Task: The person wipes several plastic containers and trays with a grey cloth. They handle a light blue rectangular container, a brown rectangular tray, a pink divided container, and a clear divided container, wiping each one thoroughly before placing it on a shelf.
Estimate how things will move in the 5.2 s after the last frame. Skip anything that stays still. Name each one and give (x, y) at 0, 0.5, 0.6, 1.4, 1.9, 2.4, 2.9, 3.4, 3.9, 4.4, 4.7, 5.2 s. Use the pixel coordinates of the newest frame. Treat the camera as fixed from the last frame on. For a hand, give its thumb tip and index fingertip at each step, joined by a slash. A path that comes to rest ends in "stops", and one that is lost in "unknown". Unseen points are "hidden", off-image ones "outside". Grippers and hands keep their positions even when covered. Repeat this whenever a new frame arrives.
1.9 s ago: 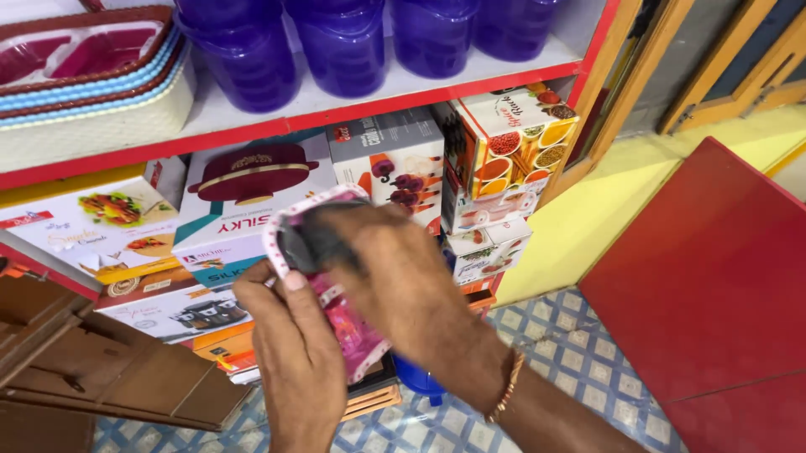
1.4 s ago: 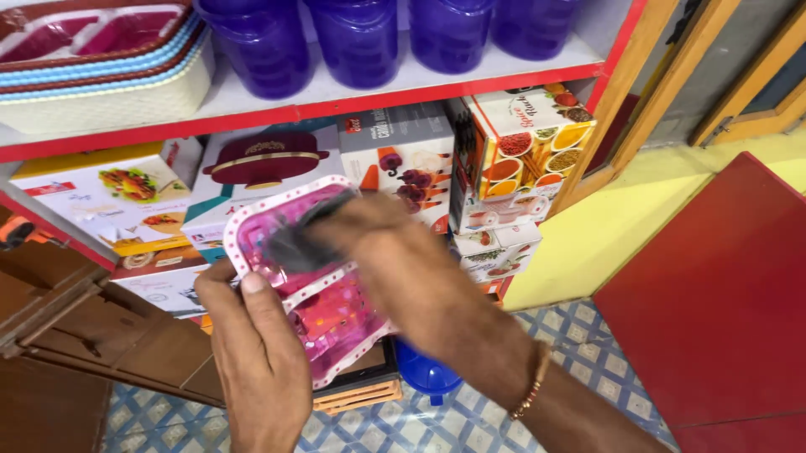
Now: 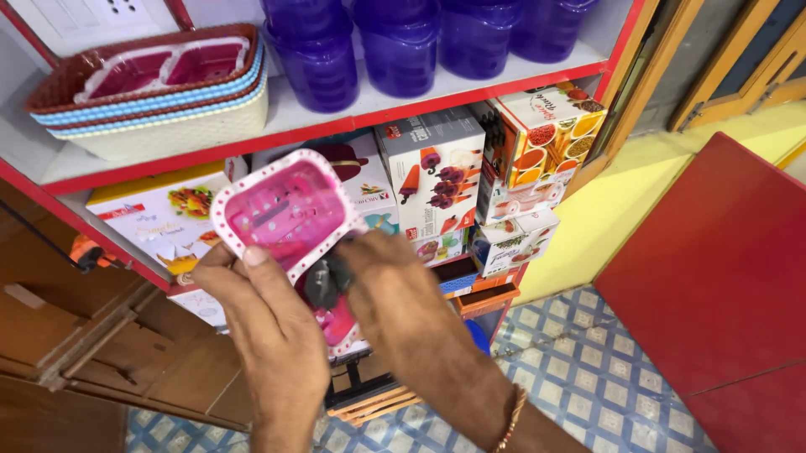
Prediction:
pink divided container: (306, 255) (313, 264) (323, 275) (330, 290) (367, 253) (352, 258) (373, 227) (412, 271) (345, 271) (331, 236) (317, 219) (320, 246)
grey cloth: (326, 279) (335, 315) (376, 269) (325, 219) (418, 181) (352, 198) (422, 201) (468, 197) (499, 198) (361, 215) (340, 266) (368, 230)
left hand: (243, 256)/(226, 245) (255, 270)/(238, 258) (273, 274)/(255, 262) (278, 262)/(292, 247) (323, 280)/(326, 258) (316, 281)/(315, 252) (353, 287)/(335, 234) (306, 260)/(306, 233) (305, 284)/(312, 265) (313, 261)/(324, 244) (274, 267)/(292, 243) (327, 261)/(327, 243)
right hand: (348, 299)/(331, 259) (354, 333)/(332, 291) (384, 288)/(371, 251) (384, 227)/(347, 175) (451, 209)/(441, 170) (365, 229)/(331, 173) (404, 209)/(410, 172) (437, 219)/(426, 224) (485, 196)/(473, 197) (386, 250)/(346, 192) (364, 318)/(307, 278) (384, 257)/(358, 197)

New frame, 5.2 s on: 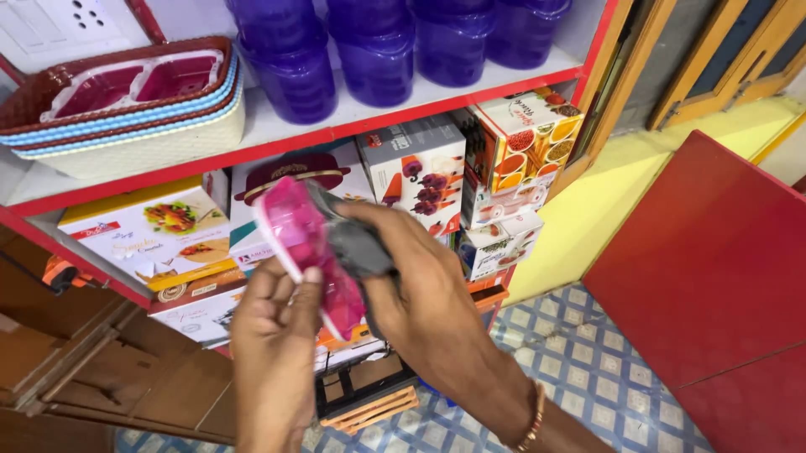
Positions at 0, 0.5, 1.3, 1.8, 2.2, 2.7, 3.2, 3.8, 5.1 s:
pink divided container: (309, 258) (295, 255) outside (58, 48) (64, 57) (79, 58) outside stops
grey cloth: (356, 242) (337, 268) (209, 174) (175, 132) (176, 126) (189, 139) (249, 108) (615, 123) outside
left hand: (316, 273)/(316, 254) (300, 284)/(292, 251) (51, 176)/(49, 119) (55, 107)/(96, 61) (41, 93)/(92, 51) (80, 109)/(116, 69) (231, 125)/(187, 51) (582, 138)/(606, 76) outside
right hand: (373, 268)/(345, 208) (374, 301)/(333, 235) (252, 205)/(204, 48) (217, 163)/(156, 36) (221, 159)/(166, 25) (225, 168)/(188, 56) (277, 92)/(242, 27) (676, 107)/(660, 56) outside

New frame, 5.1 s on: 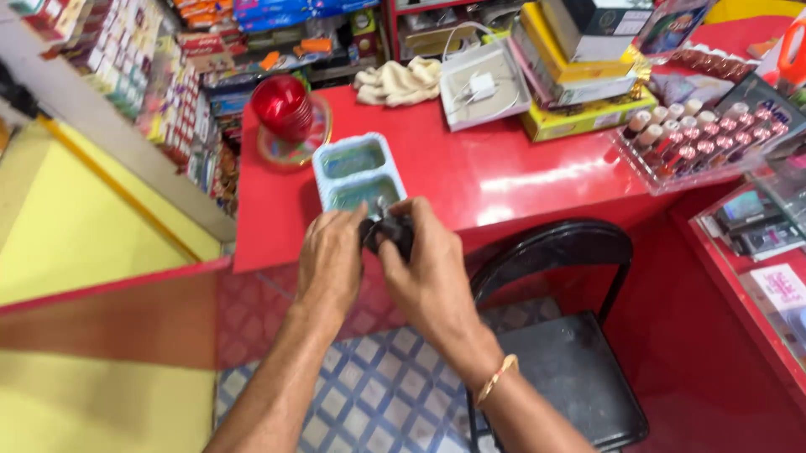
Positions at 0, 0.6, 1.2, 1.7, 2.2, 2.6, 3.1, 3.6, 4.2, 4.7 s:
grey cloth: (387, 230) (398, 206) (398, 189) (254, 280) hidden hidden hidden hidden hidden hidden
clear divided container with light blue rim: (359, 180) (366, 185) (346, 147) (126, 312) hidden hidden hidden hidden hidden hidden
left hand: (353, 233)/(364, 221) (356, 227)/(357, 226) (320, 197)/(316, 187) (173, 312)/(157, 250) unknown
right hand: (381, 238)/(395, 212) (398, 218)/(408, 189) (395, 192)/(408, 164) (263, 315)/(229, 271) unknown

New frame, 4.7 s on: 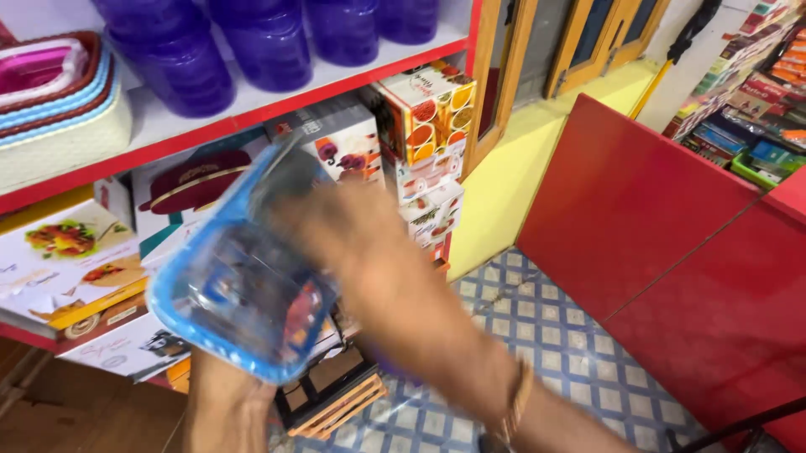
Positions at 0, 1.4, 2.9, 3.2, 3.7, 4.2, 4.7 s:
grey cloth: (290, 189) (371, 137) (308, 173) (310, 180) (320, 159) (272, 206) (316, 212)
clear divided container with light blue rim: (252, 267) (298, 233) (312, 197) (319, 231) (310, 240) (277, 228) (282, 215)
left hand: (243, 245)/(256, 218) (295, 228)/(296, 208) (264, 222)/(287, 211) (266, 220)/(275, 212) (252, 231)/(243, 224) (225, 227)/(240, 212) (220, 209)/(238, 213)
right hand: (355, 261)/(285, 213) (382, 168)/(346, 140) (351, 219)/(305, 183) (351, 204)/(315, 172) (325, 179)/(301, 149) (305, 229)/(277, 196) (340, 246)/(314, 229)

